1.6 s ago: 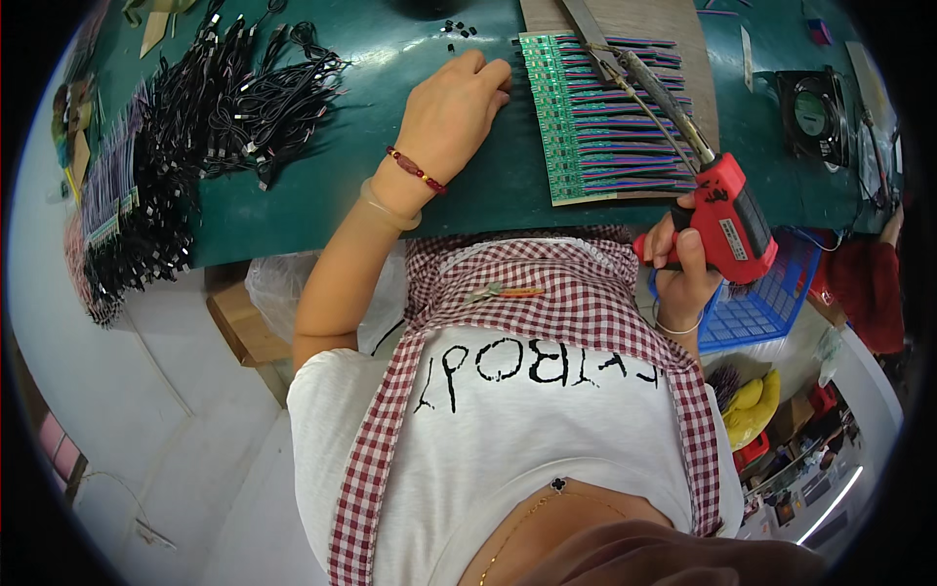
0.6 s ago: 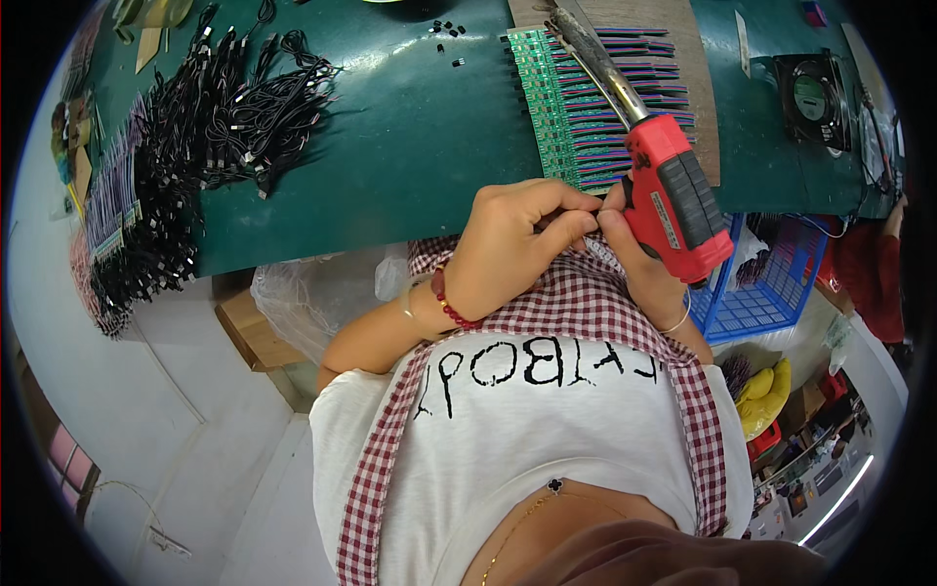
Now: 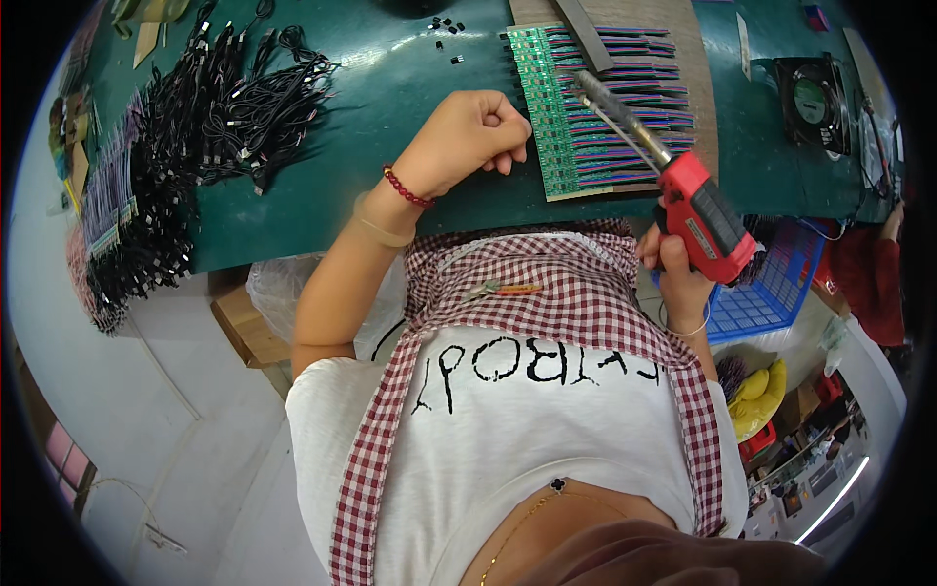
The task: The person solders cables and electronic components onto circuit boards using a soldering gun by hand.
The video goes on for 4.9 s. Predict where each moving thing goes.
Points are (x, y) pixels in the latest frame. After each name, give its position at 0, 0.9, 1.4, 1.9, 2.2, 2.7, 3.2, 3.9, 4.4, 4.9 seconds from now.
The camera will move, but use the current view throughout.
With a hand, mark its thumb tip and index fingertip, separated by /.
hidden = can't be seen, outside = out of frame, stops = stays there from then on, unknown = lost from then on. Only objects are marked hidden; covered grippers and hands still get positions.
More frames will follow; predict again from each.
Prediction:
red soldering gun: (694, 199) (665, 224) (670, 223) (678, 228) (675, 226) (699, 219) (723, 213) (656, 172) (688, 187) (672, 236)
small black electronic component: hidden hidden hidden hidden hidden hidden hidden (592, 216) (531, 137) (532, 136)
right hand: (661, 239)/(662, 197) (642, 259)/(640, 242) (642, 258)/(637, 259) (652, 263)/(649, 229) (649, 260)/(641, 260) (666, 252)/(659, 220) (698, 246)/(682, 205) (597, 224)/(609, 180) (649, 227)/(649, 192) (641, 270)/(638, 267)

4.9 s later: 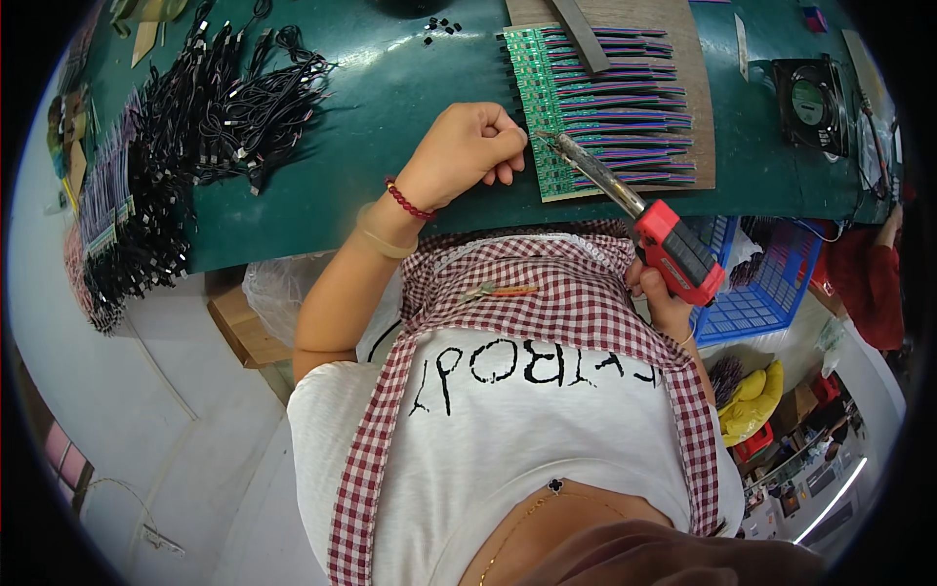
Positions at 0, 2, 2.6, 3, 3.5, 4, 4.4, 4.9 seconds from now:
red soldering gun: (668, 237) (671, 244) (672, 242) (663, 241) (680, 237) (709, 234) (728, 211) (662, 180)
right hand: (636, 271)/(634, 269) (635, 276)/(630, 279) (637, 275)/(633, 275) (633, 274)/(631, 274) (648, 270)/(642, 260) (678, 265)/(676, 225) (702, 247)/(688, 200) (602, 217)/(618, 176)

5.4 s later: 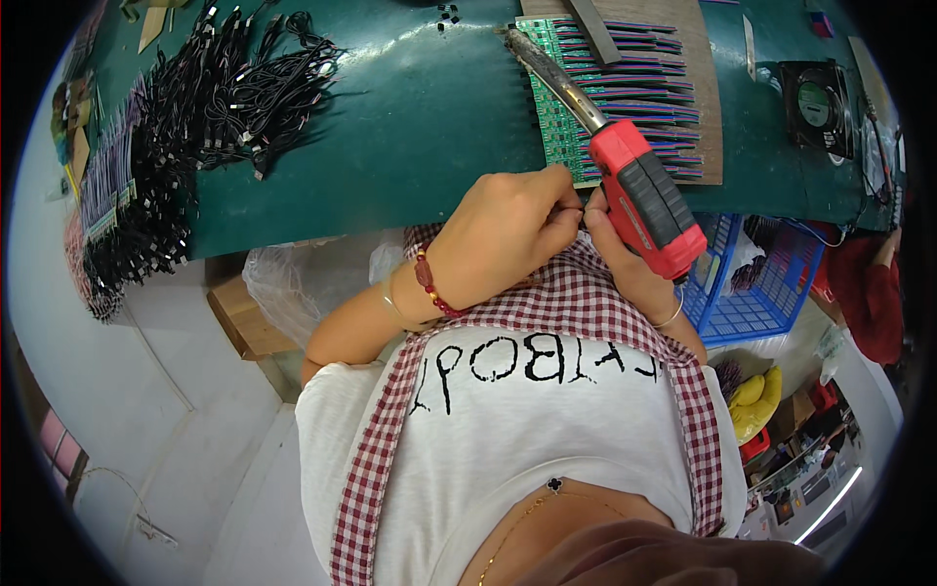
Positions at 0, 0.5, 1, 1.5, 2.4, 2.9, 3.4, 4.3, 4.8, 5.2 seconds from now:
red soldering gun: (631, 176) (689, 235) (676, 240) (670, 244) (671, 245) (674, 241) (671, 246) (862, 262) (863, 239) (858, 272)
small black electronic component: (583, 209) (538, 141) (537, 140) (538, 139) (540, 138) (539, 137) (538, 139) hidden hidden (524, 129)
left hand: (569, 209)/(565, 201) (533, 143)/(528, 150) (534, 140)/(527, 148) (533, 140)/(526, 147) (534, 138)/(529, 146) (534, 138)/(527, 145) (532, 140)/(526, 145) (510, 141)/(506, 144) (528, 135)/(519, 142) (431, 23)/(417, 24)
right hand: (592, 213)/(604, 189) (663, 269)/(661, 230) (643, 273)/(644, 262) (636, 277)/(637, 265) (636, 279)/(636, 269) (639, 275)/(639, 268) (638, 278)/(637, 272) (849, 253)/(847, 241) (849, 226)/(844, 220) (844, 264)/(843, 243)

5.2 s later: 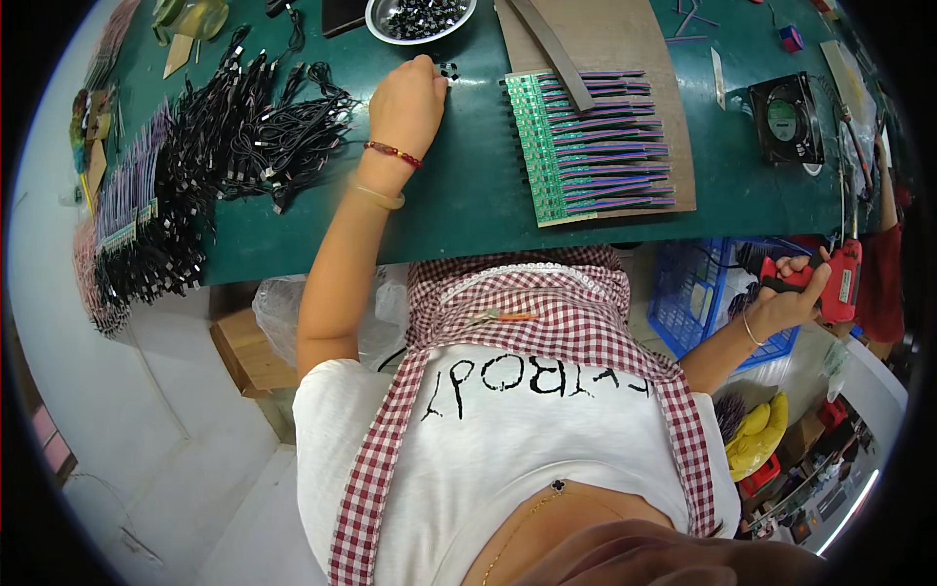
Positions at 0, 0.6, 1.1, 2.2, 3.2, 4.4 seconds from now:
red soldering gun: (842, 271) (652, 184) (613, 203) (659, 281) (656, 286) (707, 269)
small black electronic component: hidden (590, 228) (565, 250) (534, 193) stops
left hand: (440, 79)/(428, 78) (579, 227)/(577, 222) (551, 241)/(546, 241) (530, 194)/(524, 200) (533, 194)/(524, 200) (468, 84)/(456, 83)
right hand: (827, 267)/(824, 248) (593, 239)/(611, 191) (581, 251)/(588, 225) (629, 313)/(630, 303) (627, 316)/(627, 313) (681, 295)/(675, 258)

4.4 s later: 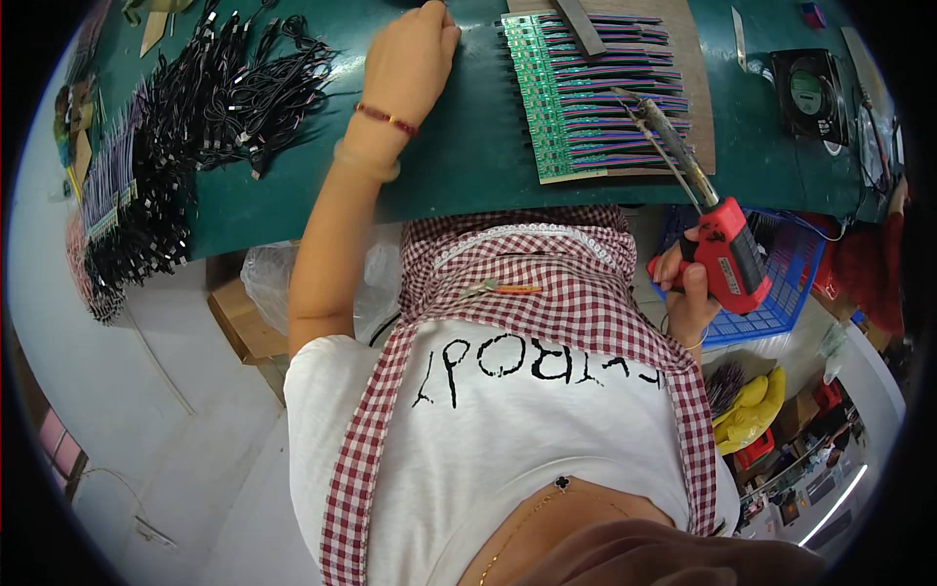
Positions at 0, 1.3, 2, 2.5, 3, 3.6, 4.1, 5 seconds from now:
red soldering gun: (723, 240) (692, 229) (670, 254) (670, 262) (669, 261) (672, 258) (700, 256) (724, 230)
left hand: (457, 28)/(444, 28) (529, 159)/(522, 168) stops
right hand: (695, 267)/(689, 225) (654, 262)/(661, 223) (637, 284)/(640, 273) (636, 292)/(639, 279) (632, 293)/(635, 280) (639, 289)/(638, 277) (670, 286)/(669, 244) (695, 259)/(689, 217)

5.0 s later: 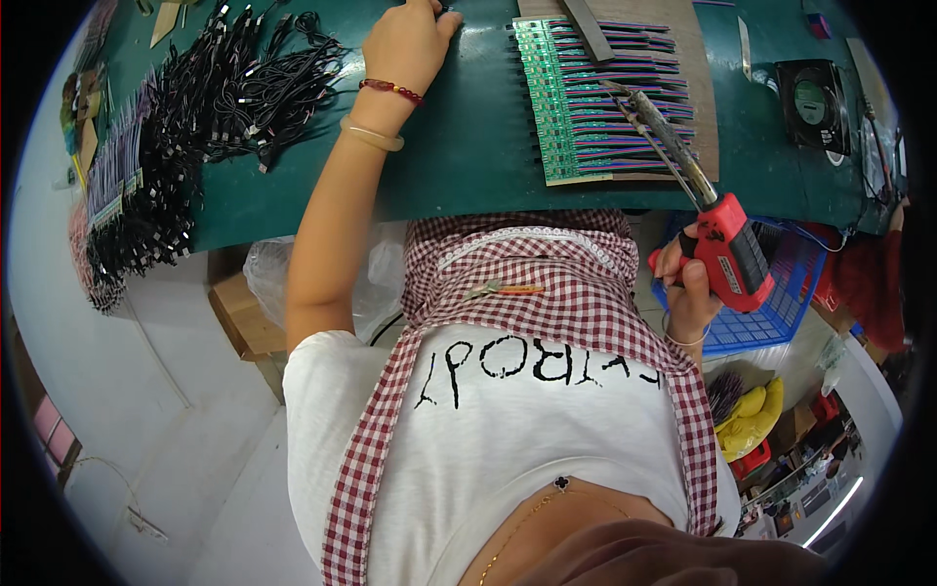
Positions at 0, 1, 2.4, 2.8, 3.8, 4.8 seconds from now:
red soldering gun: (725, 236) (690, 192) (677, 266) (672, 265) (671, 272) (687, 271)
small black electronic component: hidden (596, 215) (541, 171) stops
left hand: (458, 18)/(432, 16) (585, 221)/(579, 207) (537, 173)/(529, 181) stops
right hand: (696, 265)/(690, 223) (621, 230)/(645, 185) (640, 298)/(645, 282) (637, 296)/(643, 282) (635, 304)/(640, 289) (651, 302)/(659, 266)

